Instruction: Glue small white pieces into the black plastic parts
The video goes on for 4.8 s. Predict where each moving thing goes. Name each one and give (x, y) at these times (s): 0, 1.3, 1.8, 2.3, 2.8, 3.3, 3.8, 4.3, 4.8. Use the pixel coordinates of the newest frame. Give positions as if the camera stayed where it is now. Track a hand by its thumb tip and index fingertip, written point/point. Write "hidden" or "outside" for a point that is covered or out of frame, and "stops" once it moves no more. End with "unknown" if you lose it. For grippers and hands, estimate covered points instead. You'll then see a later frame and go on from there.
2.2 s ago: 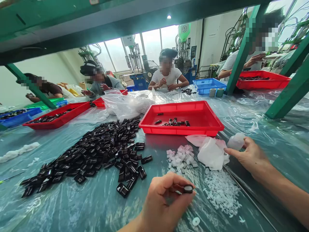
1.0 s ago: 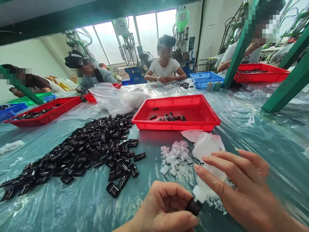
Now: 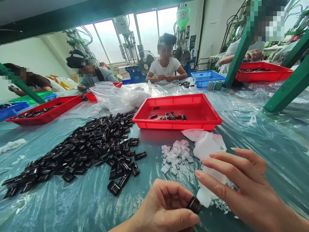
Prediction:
translucent white glue bottle: (211, 184) (211, 183) (210, 182) (211, 184) (213, 165) (233, 136) (232, 138) stops
black plastic shell: (194, 206) (195, 209) (197, 211) (198, 211) (193, 206) (190, 205) (186, 194) (189, 197) (190, 198)
left hand: (204, 219)/(197, 209) (206, 221)/(200, 213) (207, 225)/(201, 214) (206, 227)/(204, 215) (204, 221)/(197, 209) (201, 214)/(195, 204) (195, 200)/(190, 196) (195, 206)/(195, 200) (193, 206)/(196, 200)
right hand: (222, 184)/(199, 178) (217, 178)/(200, 178) (224, 186)/(200, 178) (216, 177)/(200, 178) (218, 161)/(207, 153) (225, 135)/(226, 136) (223, 140)/(230, 132) (206, 162)/(203, 171) (203, 164)/(199, 170)

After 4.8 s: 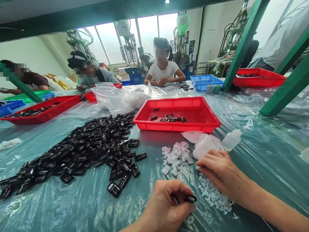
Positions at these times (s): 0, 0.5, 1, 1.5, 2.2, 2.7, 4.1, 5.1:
black plastic shell: (190, 199) (190, 199) (188, 197) (188, 198) (185, 189) (186, 189) (191, 198) (190, 200)
small white plastic insert: hidden (195, 175) (188, 194) (188, 195) (185, 184) (186, 184) (193, 194) (193, 197)
left hand: (194, 206)/(196, 201) (194, 206)/(196, 201) (194, 204)/(194, 203) (196, 203)/(194, 205) (193, 196)/(188, 192) (195, 197)/(188, 192) (192, 204)/(197, 206) (192, 204)/(199, 208)
right hand: (203, 165)/(199, 171) (202, 175)/(197, 180) (201, 196)/(192, 200) (198, 201)/(188, 202) (204, 174)/(198, 176) (195, 183)/(193, 191) (193, 189)/(198, 198) (193, 196)/(196, 196)

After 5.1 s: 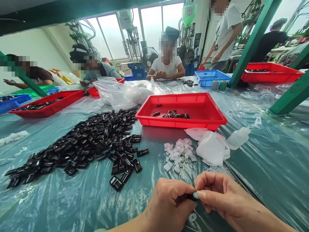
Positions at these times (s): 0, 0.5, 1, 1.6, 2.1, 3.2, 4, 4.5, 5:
black plastic shell: (192, 197) (186, 184) (187, 184) (186, 182) (188, 181) (166, 131) hidden hidden hidden
black plastic shell: (137, 165) (137, 165) (137, 165) (137, 165) (137, 165) (137, 165) (136, 170) (169, 167) (177, 177)
small white plastic insert: (196, 195) (184, 172) hidden hidden hidden hidden hidden hidden hidden
left hand: (194, 201)/(201, 206) (193, 187)/(187, 170) (186, 171)/(187, 171) (189, 175)/(184, 166) (194, 184)/(186, 175) (169, 127)/(168, 127) (134, 174)/(143, 176) (172, 158)/(173, 165) (180, 166)/(181, 178)
right hand: (196, 194)/(198, 194) (207, 176)/(210, 186) (205, 184)/(205, 197) (212, 185)/(204, 194) (202, 179)/(203, 192) (204, 182)/(192, 184) (203, 182)/(196, 189) (205, 183)/(195, 184) (205, 182)/(198, 186)

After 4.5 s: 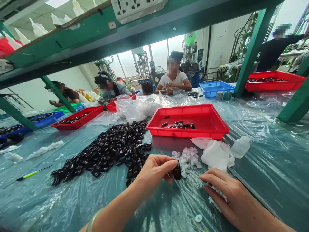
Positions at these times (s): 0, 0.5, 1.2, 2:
translucent white glue bottle: (240, 147) (240, 147) (229, 160) (214, 177)
black plastic shell: (177, 170) (185, 180) (185, 179) (199, 199)
left hand: (178, 161)/(180, 169) (186, 168)/(187, 180) (193, 183)/(189, 181) (205, 207)/(204, 206)

